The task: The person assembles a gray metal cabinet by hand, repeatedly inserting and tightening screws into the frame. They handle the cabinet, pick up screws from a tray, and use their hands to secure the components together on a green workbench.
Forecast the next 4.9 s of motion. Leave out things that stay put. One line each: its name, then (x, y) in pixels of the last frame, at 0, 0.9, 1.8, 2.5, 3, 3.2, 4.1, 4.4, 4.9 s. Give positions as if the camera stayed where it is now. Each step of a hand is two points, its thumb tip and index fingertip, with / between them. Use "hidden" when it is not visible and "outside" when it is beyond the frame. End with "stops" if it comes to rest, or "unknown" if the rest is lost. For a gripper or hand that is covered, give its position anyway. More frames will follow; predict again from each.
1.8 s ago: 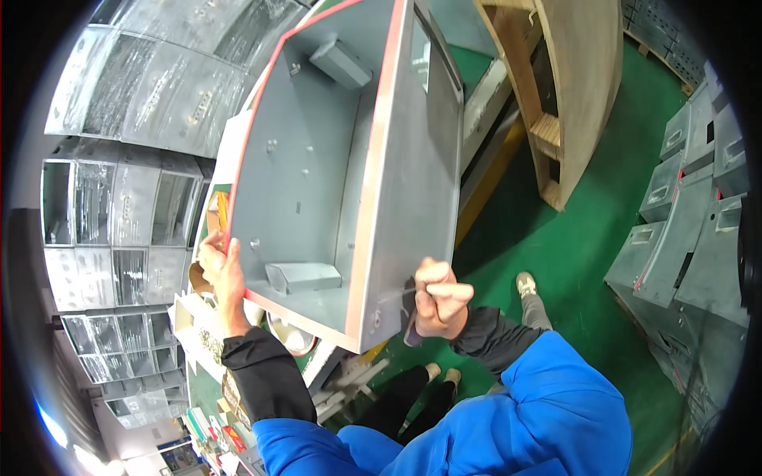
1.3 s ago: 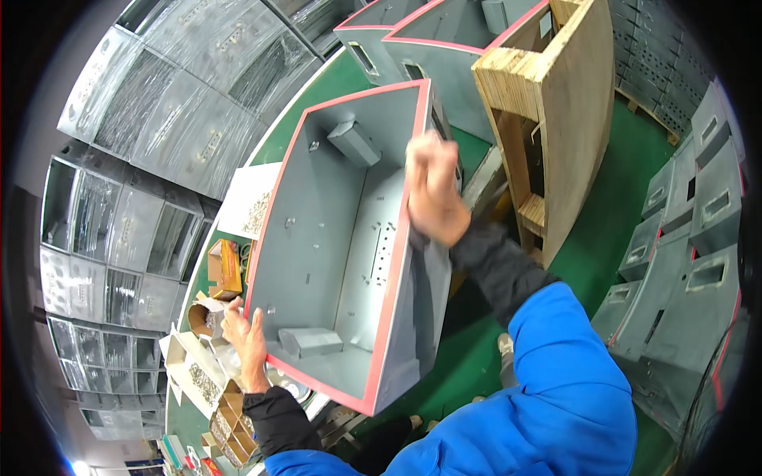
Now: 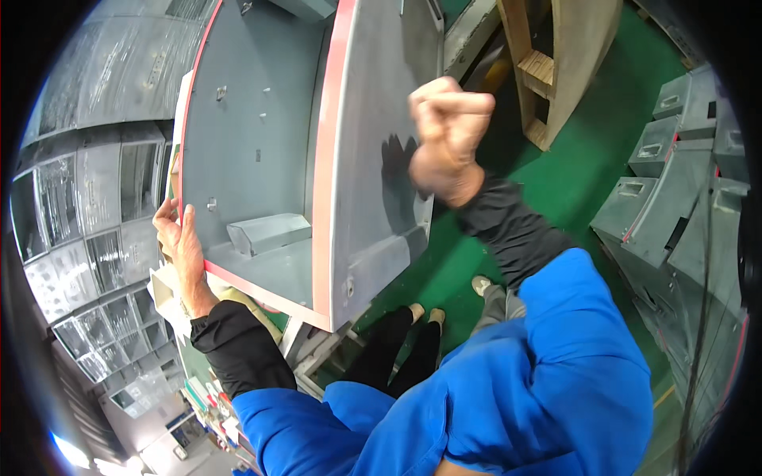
gray metal cabinet with red rim: (310, 155) (312, 129) (309, 126) (315, 158) (320, 146) (317, 146) (309, 138) (308, 121) (303, 105)
round sanding disc: (420, 184) (411, 188) (395, 239) (438, 301) (430, 290) (432, 287) (433, 280) (447, 295) (391, 325)
left hand: (187, 209)/(171, 203) (180, 231)/(166, 222) (180, 205)/(161, 198) (172, 201)/(157, 197) (166, 201)/(151, 197) (165, 200)/(150, 196) (183, 198)/(165, 193) (192, 198)/(171, 194) (195, 192)/(174, 187)
right hand: (426, 96)/(448, 90) (405, 103)/(411, 96) (382, 141)/(380, 136) (428, 239)/(417, 242) (418, 227)/(408, 230) (419, 221)/(403, 215) (427, 213)/(422, 204) (432, 233)/(436, 233) (344, 263)/(366, 225)

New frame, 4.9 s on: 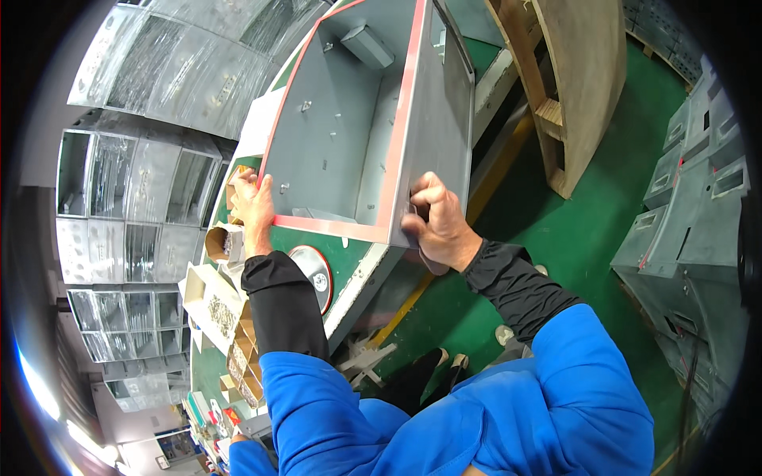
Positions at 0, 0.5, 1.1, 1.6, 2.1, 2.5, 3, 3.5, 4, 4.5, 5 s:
gray metal cabinet with red rim: (369, 125) (369, 124) (369, 135) (366, 143) (366, 143) (366, 143) (366, 143) (366, 143) (366, 143) (366, 143) (381, 158)
round sanding disc: (433, 262) (440, 250) (477, 304) (491, 324) (468, 356) (408, 329) (350, 268) (350, 268) (350, 268) (350, 268) hidden
small scraper blade with red marks: hidden hidden hidden (295, 217) (295, 217) (295, 217) (295, 217) (301, 207) (382, 292) (492, 286) (477, 250)
left hand: (268, 178)/(248, 172) (275, 181)/(253, 174) (264, 184)/(244, 187) (511, 322)/(488, 310) (469, 343)/(459, 340) (417, 330)/(407, 331) (314, 225)/(303, 232) (308, 211)/(302, 214) (394, 299)/(392, 294) (502, 303)/(499, 292) (350, 186)/(322, 169)
right hand: (398, 220)/(418, 193) (429, 191)/(442, 188) (445, 128)/(460, 145) (467, 279)/(475, 278) (443, 311)/(453, 310) (479, 284)/(480, 278) (561, 252)/(561, 252) (567, 277)/(566, 278) (528, 265)/(530, 268) (512, 276)/(511, 277) (489, 256)/(490, 257)

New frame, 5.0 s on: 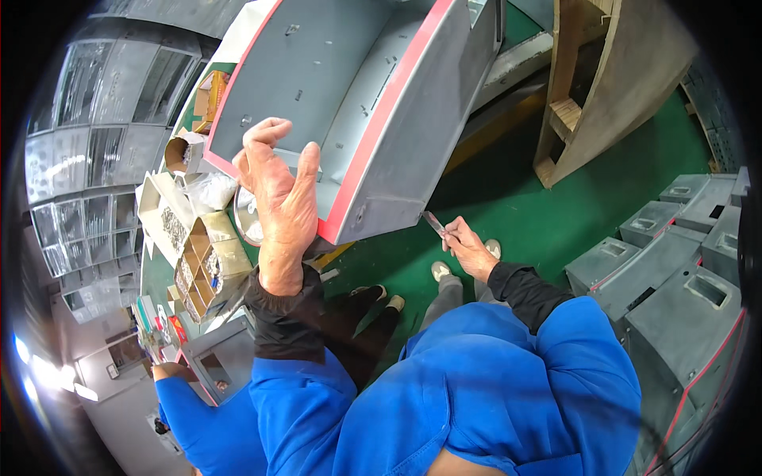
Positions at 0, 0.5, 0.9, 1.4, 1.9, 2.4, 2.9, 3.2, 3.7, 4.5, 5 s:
gray metal cabinet with red rim: (363, 107) (361, 119) (360, 120) (356, 125) (357, 121) (352, 129) (359, 130) (362, 128) (366, 126) (356, 130) (361, 124)
small scraper blade with red marks: (437, 226) (429, 219) (428, 215) (426, 215) (428, 212) (428, 218) (427, 218) (427, 225) (426, 220) (425, 217) (428, 213)
left hand: (312, 150)/(283, 127) (322, 144)/(300, 119) (322, 146)/(303, 121) (318, 148)/(301, 122) (319, 144)/(300, 120) (303, 150)/(290, 121) (304, 158)/(284, 125) (311, 159)/(284, 129) (300, 163)/(281, 135) (303, 156)/(292, 128) (321, 129)/(298, 108)
right hand: (448, 233)/(449, 234) (433, 222)/(436, 231) (432, 219)/(435, 222) (430, 220)/(427, 224) (438, 220)/(436, 214) (431, 218)/(427, 229) (426, 221)/(427, 233) (424, 225)/(423, 238) (419, 227)/(419, 240) (424, 224)/(425, 229) (429, 216)/(426, 216)

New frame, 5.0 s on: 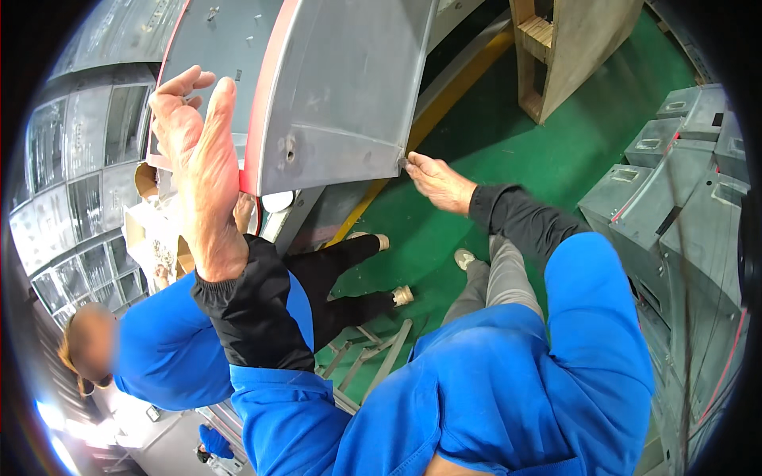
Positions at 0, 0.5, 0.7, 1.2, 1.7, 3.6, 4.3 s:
gray metal cabinet with red rim: (298, 83) (292, 74) (293, 63) (294, 38) (292, 41) (316, 56) (316, 29)
small scraper blade with red marks: (405, 163) (409, 174) (394, 167) (324, 141) (315, 141) outside outside
left hand: (224, 85)/(199, 76) (221, 89)/(196, 77) (236, 85)/(205, 74) (251, 79)/(212, 71) (250, 78)/(211, 69) (297, 171)/(261, 104) outside
right hand: (409, 168)/(406, 170) (411, 175)/(413, 188) (398, 174)/(404, 182) (331, 154)/(347, 159) (334, 147)/(341, 149) outside outside

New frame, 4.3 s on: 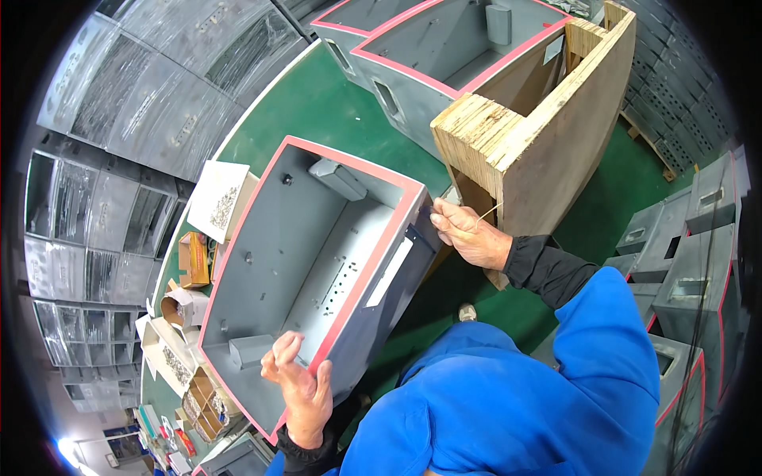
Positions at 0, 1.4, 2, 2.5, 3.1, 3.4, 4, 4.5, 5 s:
gray metal cabinet with red rim: (319, 280) (313, 278) (313, 275) (317, 297) stops
small scraper blade with red marks: (433, 212) (418, 221) (432, 235) (443, 297) (377, 406) (340, 408) (272, 350) stops
left hand: (329, 361)/(300, 339) (353, 355)/(324, 326) (350, 353)/(321, 325) (385, 362)/(364, 351) (383, 409)/(380, 409) (356, 406)/(352, 406) (313, 389)/(309, 387) (289, 375)/(278, 367) (297, 376)/(289, 373)
right hand: (434, 217)/(440, 228) (422, 219)/(426, 235) (437, 232)/(435, 249) (435, 301)/(439, 301) (402, 396)/(399, 385) (501, 336)/(501, 336) (468, 349)/(468, 350) (436, 370)/(440, 369) (437, 376)/(437, 373)

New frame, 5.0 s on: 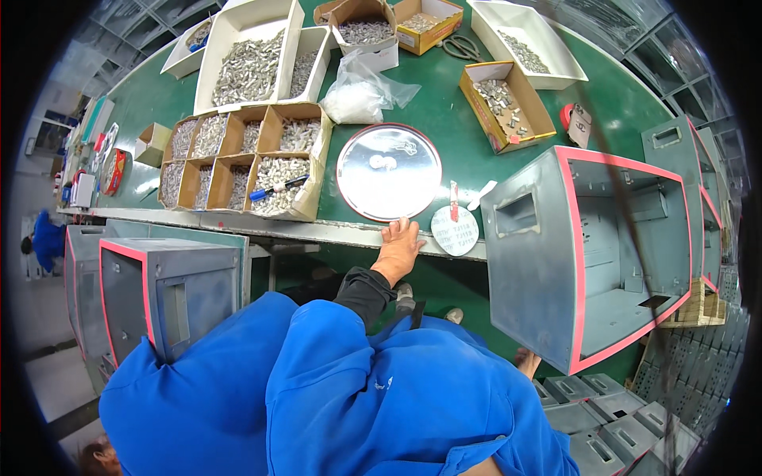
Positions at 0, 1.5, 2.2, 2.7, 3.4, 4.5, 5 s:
gray metal cabinet with red rim: (586, 256) (586, 256) (586, 256) (586, 256) (587, 246) (590, 274) (590, 274)
handful of small screws: hidden hidden hidden hidden (408, 250) (443, 368) (438, 361)
left hand: (419, 243)/(413, 231) (399, 219)/(399, 208) (303, 124)/(300, 119) (284, 146)/(282, 133) (404, 232)/(405, 234) (444, 357)/(442, 353) (440, 349)/(438, 343)
right hand: (525, 354)/(522, 350) (547, 335)/(545, 334) (524, 354)/(523, 354) (509, 372)/(508, 372) (516, 350)/(517, 345) (493, 324)/(491, 329) (498, 314)/(494, 320)

